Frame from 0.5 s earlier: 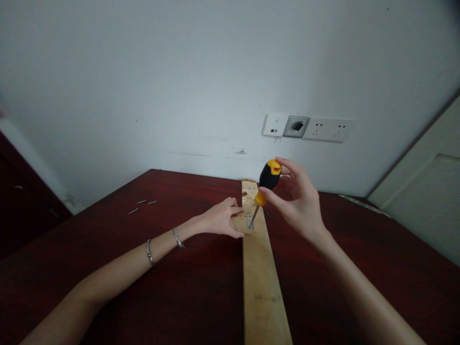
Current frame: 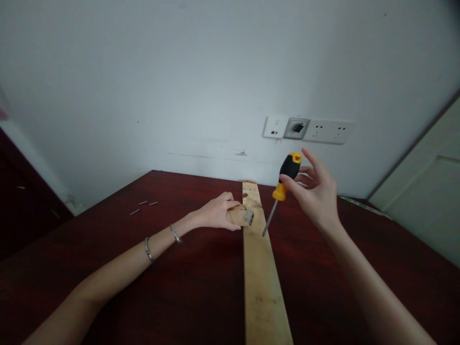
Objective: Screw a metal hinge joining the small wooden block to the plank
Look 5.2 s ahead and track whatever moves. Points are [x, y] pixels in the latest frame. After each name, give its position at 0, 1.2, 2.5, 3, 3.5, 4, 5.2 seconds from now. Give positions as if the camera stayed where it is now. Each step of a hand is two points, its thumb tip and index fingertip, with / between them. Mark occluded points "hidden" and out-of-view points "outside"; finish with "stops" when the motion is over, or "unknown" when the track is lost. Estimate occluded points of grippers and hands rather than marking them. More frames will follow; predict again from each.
yellow and black screwdriver: [281, 190] [257, 232] [255, 238] stops
small wooden block: [237, 216] [233, 210] [236, 216] [236, 220] [222, 217] [133, 227] [102, 244]
metal hinge: [248, 218] [245, 210] [248, 217] [252, 218] [263, 206] [230, 205] [219, 227]
metal screw: [249, 224] hidden hidden [246, 225] [256, 212] [224, 212] [213, 234]
left hand: [239, 231]/[243, 207] [236, 226]/[241, 205] [237, 231]/[243, 208] [236, 235]/[245, 211] [223, 230]/[230, 207] [138, 236]/[145, 217] [216, 242]/[216, 219]
right hand: [283, 177]/[301, 150] [249, 217]/[256, 203] [249, 212]/[251, 216] [250, 212]/[252, 217] [262, 196]/[263, 202] [228, 198]/[229, 202] [217, 216]/[218, 223]

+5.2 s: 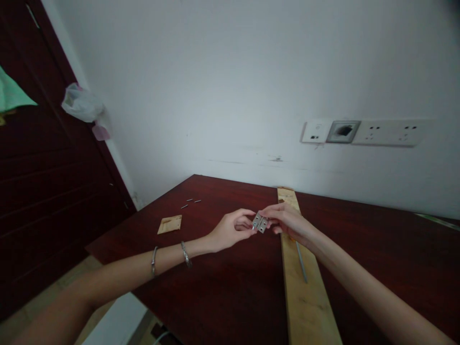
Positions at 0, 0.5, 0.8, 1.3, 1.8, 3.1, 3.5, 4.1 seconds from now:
metal hinge: [259, 223] [262, 225] [258, 225] [241, 225] [209, 223] [205, 217] [207, 214] [210, 209]
metal screw: [254, 228] [256, 230] [251, 229] [233, 210] [184, 192] [180, 197] stops
left hand: [257, 235]/[256, 216] [260, 233]/[258, 220] [255, 237]/[257, 230] [235, 208]/[236, 208] [188, 189]/[187, 189] [181, 195]/[179, 196] [178, 196]/[177, 196] [183, 194]/[182, 195]
right hand: [257, 212]/[258, 219] [259, 217]/[261, 223] [255, 217]/[257, 223] [241, 218]/[242, 223] [210, 215]/[210, 220] [203, 211]/[206, 208] unknown

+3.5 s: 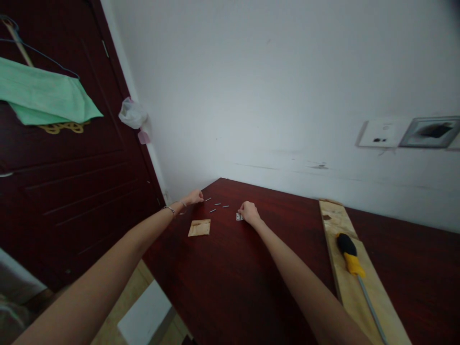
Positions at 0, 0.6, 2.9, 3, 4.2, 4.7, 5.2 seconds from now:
yellow and black screwdriver: [354, 266] [354, 266] outside [429, 288] [248, 237] [243, 238] [242, 240]
long wooden plank: [354, 270] [354, 270] [281, 202] [270, 196] [243, 191] [244, 194] [240, 194]
left hand: [206, 198]/[205, 198] [211, 197]/[211, 197] [251, 199]/[267, 193] [242, 198]/[257, 190] [233, 192]/[240, 187] [232, 194]/[240, 190] [220, 196]/[228, 190]

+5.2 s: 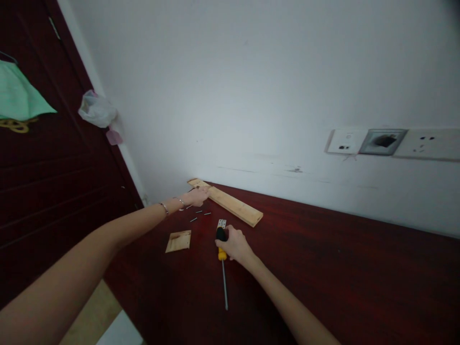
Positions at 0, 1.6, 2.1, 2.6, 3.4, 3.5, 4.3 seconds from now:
yellow and black screwdriver: [222, 256] [219, 254] [206, 243] stops
left hand: [202, 203]/[210, 196] [215, 243]/[216, 245] [200, 238]/[202, 240] [245, 231]/[252, 218] [271, 234]/[268, 229] stops
right hand: [217, 241]/[222, 233] [297, 251]/[292, 246] [323, 257]/[315, 252] [345, 264]/[338, 254] [337, 265]/[340, 256] [337, 266]/[340, 256] [343, 267]/[340, 257]

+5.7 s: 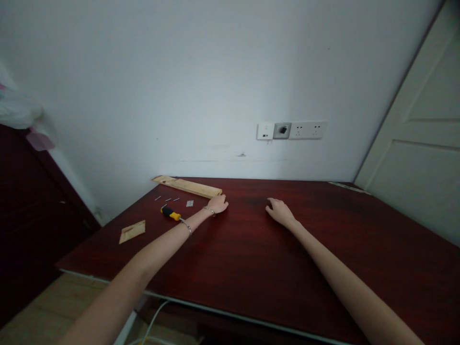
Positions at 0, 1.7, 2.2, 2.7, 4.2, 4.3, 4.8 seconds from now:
long wooden plank: [188, 186] [193, 185] [192, 180] [219, 182] [278, 224] stops
right hand: [267, 206]/[267, 199] [210, 201]/[212, 187] [212, 202]/[216, 181] [241, 213]/[253, 181] [287, 282]/[316, 261] [286, 280]/[313, 259] [281, 270]/[308, 252]

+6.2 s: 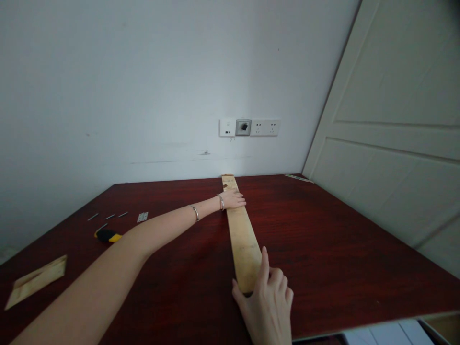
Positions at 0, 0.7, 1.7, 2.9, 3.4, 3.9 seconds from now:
small wooden block: [37, 281] [37, 281] [37, 281] [42, 285] [38, 287] [96, 217]
long wooden plank: [239, 224] [233, 215] stops
left hand: [240, 203]/[244, 206] [206, 194]/[213, 178] outside/[27, 265] [8, 325]/[26, 285] [9, 320]/[25, 290] [78, 237]/[85, 214]
right hand: [246, 274]/[266, 249] [260, 227]/[268, 207] [66, 293]/[61, 247] [55, 290]/[56, 261] [58, 289]/[56, 263] [111, 222]/[107, 196]

